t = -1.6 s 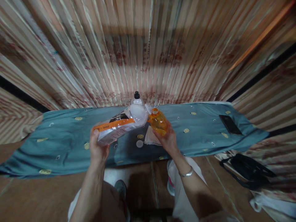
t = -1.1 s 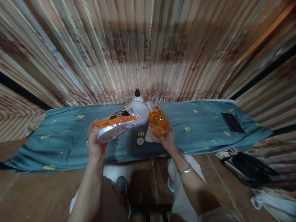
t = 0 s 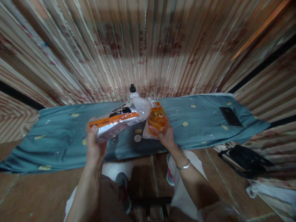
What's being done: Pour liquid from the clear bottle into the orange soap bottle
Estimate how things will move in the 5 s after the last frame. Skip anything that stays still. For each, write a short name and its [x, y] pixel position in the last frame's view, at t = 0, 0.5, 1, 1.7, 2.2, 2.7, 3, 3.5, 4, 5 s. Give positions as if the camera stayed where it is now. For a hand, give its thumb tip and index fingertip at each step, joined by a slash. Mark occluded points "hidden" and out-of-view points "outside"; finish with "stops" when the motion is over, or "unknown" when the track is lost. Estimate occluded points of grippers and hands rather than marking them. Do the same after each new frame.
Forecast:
right hand: [150, 126]/[159, 114] [150, 126]/[158, 114] [153, 124]/[161, 113] stops

